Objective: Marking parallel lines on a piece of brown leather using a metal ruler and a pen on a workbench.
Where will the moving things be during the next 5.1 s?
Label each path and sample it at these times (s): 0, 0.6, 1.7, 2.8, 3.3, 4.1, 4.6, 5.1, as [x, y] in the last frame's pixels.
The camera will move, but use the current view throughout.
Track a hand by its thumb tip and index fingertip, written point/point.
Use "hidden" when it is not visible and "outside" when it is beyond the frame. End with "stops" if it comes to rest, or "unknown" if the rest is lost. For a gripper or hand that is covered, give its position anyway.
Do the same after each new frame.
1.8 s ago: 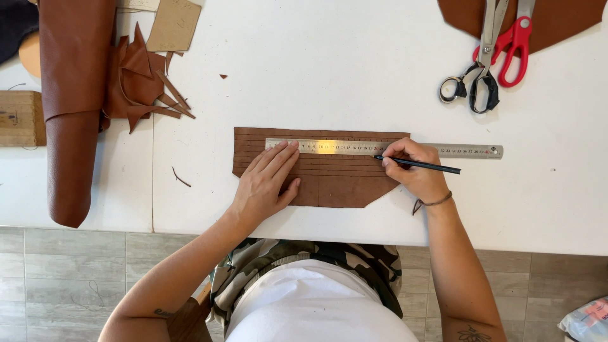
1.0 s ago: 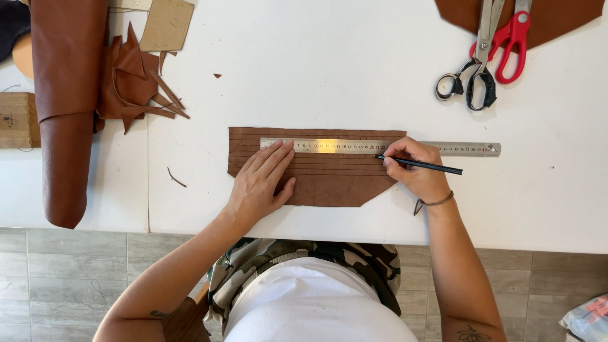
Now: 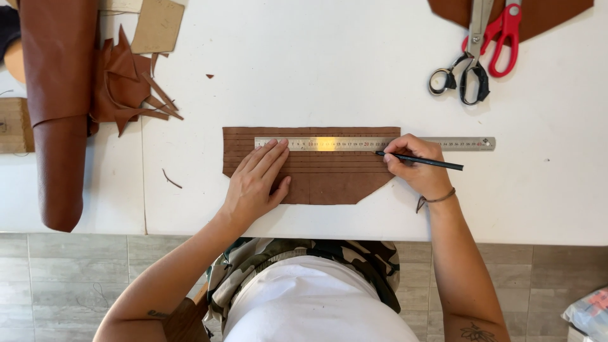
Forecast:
black pen: [420, 161] [427, 161] [347, 130] [349, 128] [348, 128] [342, 128] [346, 123] [338, 127]
right hand: [386, 156]/[388, 151] [392, 156]/[394, 153] [314, 137]/[316, 131] [317, 136]/[320, 131] [318, 135]/[319, 130] [311, 136]/[312, 131] [315, 131]/[314, 127] [307, 135]/[308, 129]

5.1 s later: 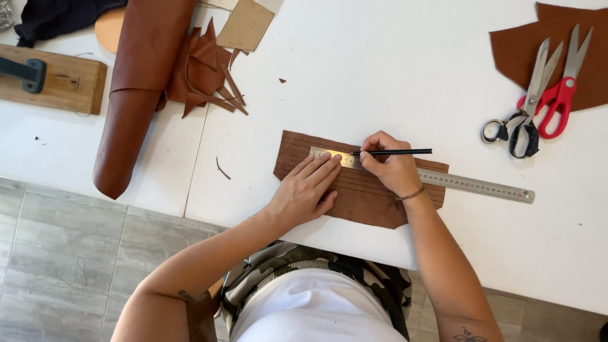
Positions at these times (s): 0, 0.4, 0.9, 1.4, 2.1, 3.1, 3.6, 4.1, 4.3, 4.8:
black pen: [392, 152] [389, 153] [393, 146] [385, 150] [390, 146] [379, 148] [387, 143] [376, 146] [374, 145] [379, 143]
right hand: [361, 154]/[362, 148] [359, 156]/[361, 150] [360, 150]/[361, 145] [355, 152]/[357, 148] [357, 150]/[357, 144] [349, 151]/[351, 147] [355, 145]/[357, 141] [344, 148]/[346, 146] stops

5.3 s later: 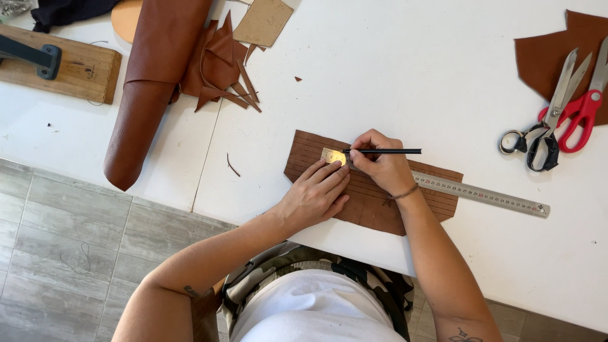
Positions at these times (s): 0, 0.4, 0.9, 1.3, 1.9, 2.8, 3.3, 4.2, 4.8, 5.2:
left hand: [348, 196]/[349, 177] [349, 192]/[351, 174] [350, 183]/[353, 170] stops

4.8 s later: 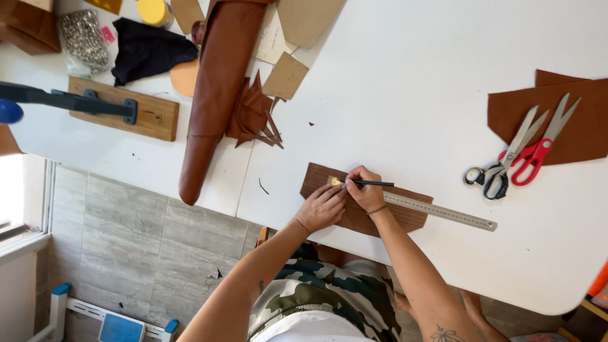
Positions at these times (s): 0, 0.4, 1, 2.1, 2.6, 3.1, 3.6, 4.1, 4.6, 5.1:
black pen: [370, 182] [369, 185] [373, 185] [368, 210] [363, 185] stops
left hand: [347, 209]/[346, 200] [346, 209]/[347, 200] [343, 212]/[344, 197] [343, 238]/[340, 227] [345, 213]/[341, 205] stops
right hand: [345, 178]/[348, 178] [345, 182]/[347, 179] [348, 179]/[348, 177] [342, 203]/[343, 201] [340, 181]/[343, 178] stops

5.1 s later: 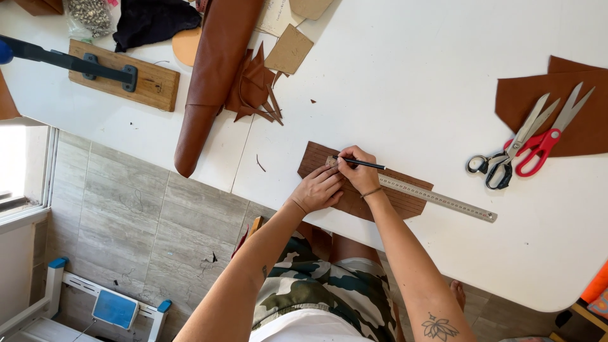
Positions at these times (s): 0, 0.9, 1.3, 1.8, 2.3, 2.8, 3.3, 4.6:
black pen: [361, 162] [374, 165] [374, 167] [369, 173] [374, 163] [379, 200] [362, 220] [380, 168]
left hand: [344, 191]/[342, 182] [343, 189]/[347, 177] [342, 190]/[345, 177] [340, 188]/[343, 175] [337, 185]/[339, 173] [336, 208]/[338, 197] [328, 228]/[332, 217] [332, 188]/[336, 180]
right hand: [338, 159]/[339, 156] [350, 160]/[351, 157] [349, 160]/[349, 158] [348, 163]/[349, 163] [351, 155]/[352, 153] [356, 188]/[356, 188] [344, 209]/[344, 208] [356, 163]/[357, 160]

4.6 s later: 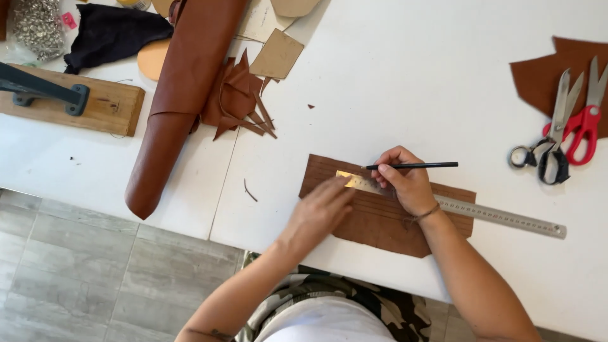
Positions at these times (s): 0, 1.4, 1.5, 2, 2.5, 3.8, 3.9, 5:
black pen: [411, 166] [436, 201] [435, 201] [434, 200] [427, 210] [428, 205] [424, 204] [428, 199]
left hand: [351, 205]/[355, 191] [335, 190]/[343, 184] stops
right hand: [378, 166]/[377, 164] [397, 198]/[399, 194] [397, 196]/[399, 193] [396, 197]/[397, 193] [392, 199]/[393, 192] [390, 196]/[390, 193] stops

